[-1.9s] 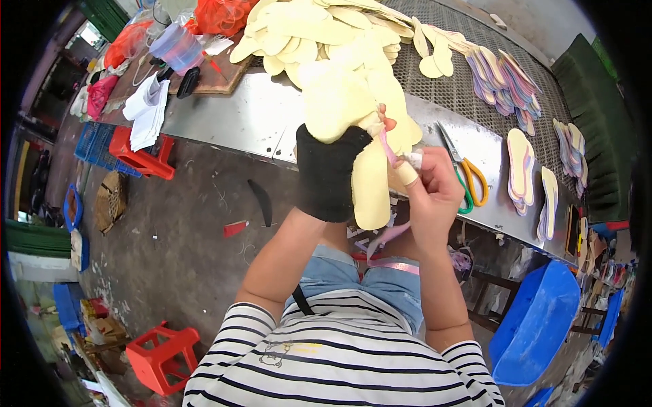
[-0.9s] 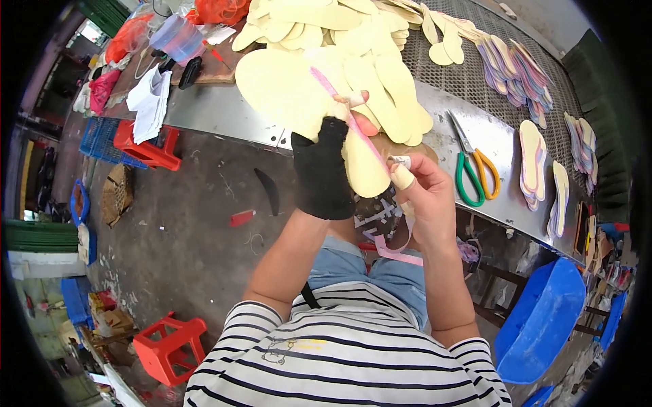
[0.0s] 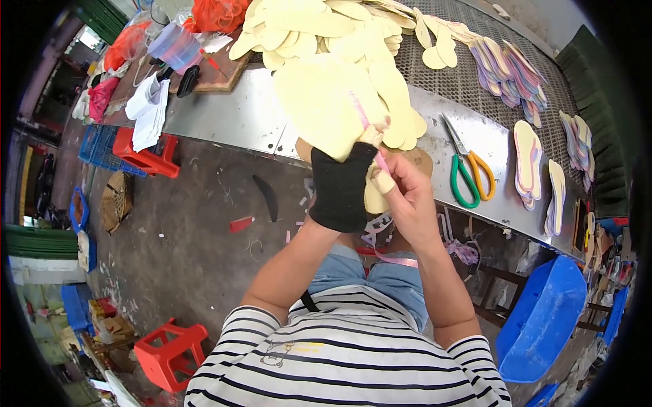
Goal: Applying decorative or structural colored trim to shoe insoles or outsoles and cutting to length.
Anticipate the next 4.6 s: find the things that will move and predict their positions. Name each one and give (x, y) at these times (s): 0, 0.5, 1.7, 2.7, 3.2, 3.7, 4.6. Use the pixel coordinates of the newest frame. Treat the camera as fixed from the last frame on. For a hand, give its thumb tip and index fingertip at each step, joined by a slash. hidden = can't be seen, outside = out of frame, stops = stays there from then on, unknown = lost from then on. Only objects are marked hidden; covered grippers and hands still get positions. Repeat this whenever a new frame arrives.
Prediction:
yellow insole: (336, 122) (370, 206) (372, 206) (341, 152) (344, 164) (332, 194) (337, 195)
green and orange scissors: (465, 163) (465, 163) (465, 163) (465, 163) (465, 163) (467, 163) (419, 223)
pink trim strip: (383, 165) (392, 198) (395, 191) (385, 171) (387, 205) (372, 201) (367, 185)
left hand: (372, 132)/(371, 121) (353, 219)/(351, 196) (381, 178)/(379, 160) (353, 149)/(366, 139) (362, 186)/(362, 171) (330, 172)/(354, 171) (337, 163)/(355, 169)
right hand: (373, 176)/(376, 182) (384, 207)/(390, 188) (393, 200)/(396, 199) (391, 163)/(389, 162) (382, 202)/(380, 201) (478, 186)/(486, 171) (400, 252)/(421, 223)

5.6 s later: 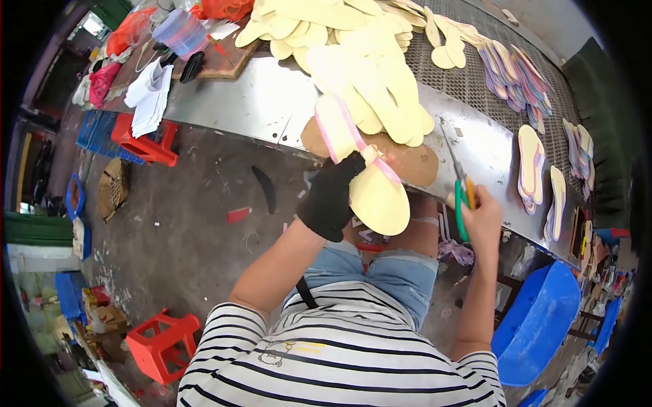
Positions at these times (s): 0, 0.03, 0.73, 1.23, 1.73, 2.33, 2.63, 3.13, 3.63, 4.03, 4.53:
yellow insole: (365, 171) (370, 172) (397, 163) (434, 202) (401, 205) (419, 227) (407, 228) (397, 166) (403, 166) (494, 108) (560, 184)
green and orange scissors: (461, 183) (464, 179) (471, 157) stops
pink trim strip: (423, 220) (426, 221) (430, 216) (434, 212) (418, 206) hidden hidden hidden hidden (359, 184) (378, 174)
left hand: (369, 156)/(380, 155) (372, 155)/(380, 154) (408, 174)/(402, 169) (418, 156)/(421, 155) (412, 150)/(409, 149) (411, 169)/(407, 167) (408, 172)/(398, 172) (382, 124)/(385, 128) (391, 156)/(395, 150) (368, 152)/(378, 145) (351, 162)/(370, 136)
right hand: (448, 206)/(466, 205) (462, 195)/(476, 194) (406, 198)/(419, 200) (432, 152)/(438, 160) (418, 173)/(422, 178) (425, 169)/(416, 179) (424, 168)/(426, 178) (401, 181)/(402, 196) (410, 196)/(412, 205) (463, 162)/(465, 153) (548, 206)/(563, 196)

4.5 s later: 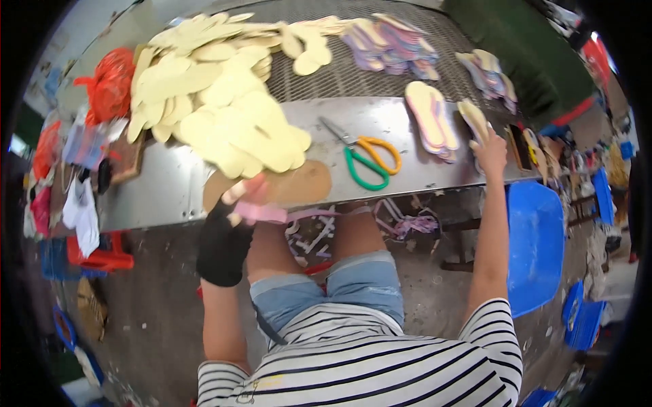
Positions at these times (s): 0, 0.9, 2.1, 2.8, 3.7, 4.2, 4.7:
yellow insole: (473, 120) (475, 139) stops
yellow insole: hidden hidden hidden hidden (207, 224) (208, 202) (206, 186)
pink trim strip: (265, 214) (264, 221) (286, 221) (259, 202) (290, 208) (288, 248) (295, 253)
stack of yellow insoles: (253, 132) (244, 127) (252, 119) (228, 141) stops
left hand: (234, 216)/(246, 183) (221, 183)/(238, 175) (260, 167)/(261, 167) (244, 178)/(277, 168) (275, 248)/(265, 200) (196, 217)/(212, 229) (216, 207)/(223, 202)
right hand: (478, 144)/(489, 127) (290, 150)/(287, 139) (318, 29)/(321, 23) (308, 144)/(295, 131) (325, 190)/(327, 172) (297, 218)/(299, 218) (280, 228)/(276, 221)

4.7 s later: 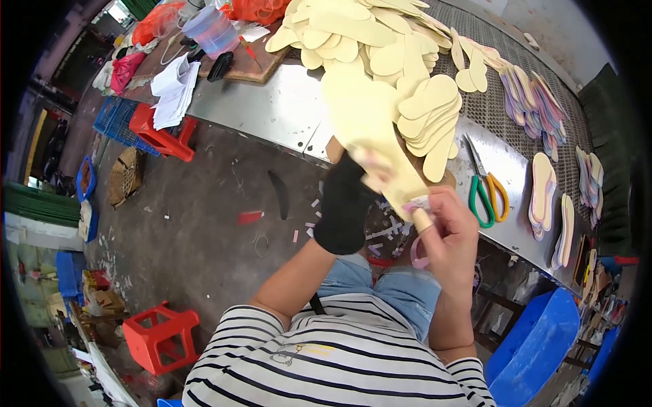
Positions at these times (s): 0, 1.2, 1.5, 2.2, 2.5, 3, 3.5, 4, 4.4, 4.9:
yellow insole: (373, 137) (457, 151) (448, 151) (424, 162) (425, 163) (419, 158) (415, 156) (398, 160) (412, 178) (410, 179)
pink trim strip: (418, 244) (429, 252) (428, 250) (425, 252) (424, 250) (422, 249) (423, 247) (420, 242) (449, 166) (440, 169)
left hand: (378, 162)/(383, 162) (295, 114)/(310, 138) (292, 141)/(306, 164) (294, 137)/(309, 154) (298, 139)/(315, 154) (297, 144)/(305, 167) (322, 146)/(341, 167) (394, 151)/(393, 134) (397, 171)/(399, 152) (401, 179)/(404, 159)
right hand: (417, 215)/(418, 208) (468, 226)/(470, 229) (462, 222)/(463, 223) (449, 224)/(450, 224) (448, 225)/(448, 225) (445, 222)/(445, 225) (442, 225)/(444, 225) (432, 227)/(429, 222) (450, 166)/(445, 159) (435, 165)/(434, 165)

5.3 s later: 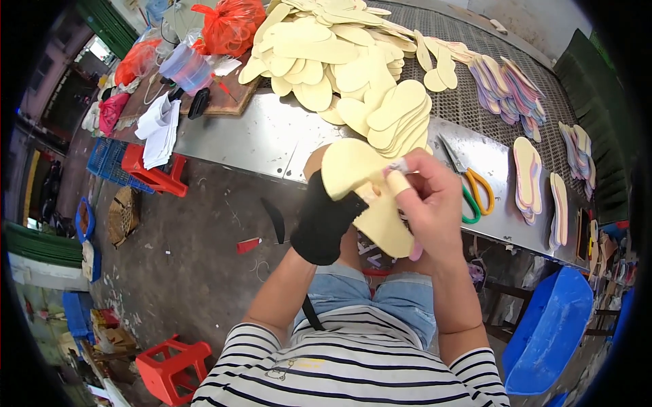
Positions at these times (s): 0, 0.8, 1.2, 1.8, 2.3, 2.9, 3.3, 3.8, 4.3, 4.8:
yellow insole: (371, 193) (357, 179) (327, 149) (305, 148) (338, 143) (374, 167) (321, 159) (363, 177) (367, 254) (358, 248)
pink trim strip: (393, 171) (379, 176) (357, 168) (357, 194) (368, 188) (390, 248) (383, 239) (424, 227) (413, 222) (401, 226)
left hand: (367, 180)/(370, 161) (366, 165)/(368, 143) (348, 159)/(353, 140) (334, 153)/(338, 137) (362, 165)/(360, 153) (391, 195)/(388, 168) (332, 165)/(333, 164) (336, 167)/(294, 123) (364, 263)/(364, 251) (371, 249)/(375, 229)
right hand: (389, 183)/(394, 181) (378, 200)/(385, 200) (368, 175)/(366, 168) (367, 204)/(367, 201) (365, 202)/(375, 207) (392, 157)/(390, 159) (464, 169)/(452, 196) (412, 207)/(414, 197) (453, 204)/(450, 187) (414, 237)/(418, 225)

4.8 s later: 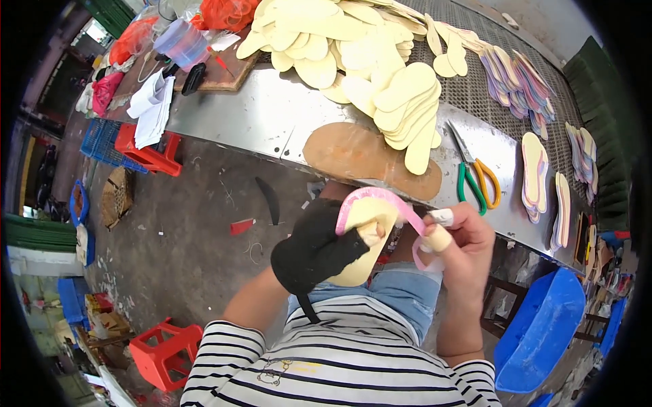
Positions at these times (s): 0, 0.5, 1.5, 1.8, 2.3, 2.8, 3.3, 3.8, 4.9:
yellow insole: (363, 239) (369, 215) (334, 176) (350, 188) (344, 224) (359, 213) (339, 216) (358, 209) (397, 242)
green and orange scissors: (472, 168) (472, 168) (472, 168) (472, 168) (470, 170) (440, 195) (411, 258) (436, 251) (492, 178)
pink trim strip: (412, 217) (391, 191) (387, 195) (392, 225) (376, 225) (389, 208) (368, 192) (398, 187) hidden
left hand: (378, 241)/(382, 218) (386, 193)/(382, 175) (354, 168)/(363, 160) (376, 208)/(374, 186) (351, 201)/(368, 198) (362, 190)/(386, 184) (344, 181)/(351, 186) (366, 187)/(383, 182) (409, 221)/(410, 217)
right hand: (425, 230)/(430, 217) (388, 209)/(393, 205) (397, 193)/(394, 190) (388, 223)/(387, 221) (481, 192)/(490, 177) (399, 216)/(406, 196) (390, 283)/(420, 261) (415, 250)/(440, 249) (436, 184)/(432, 197)

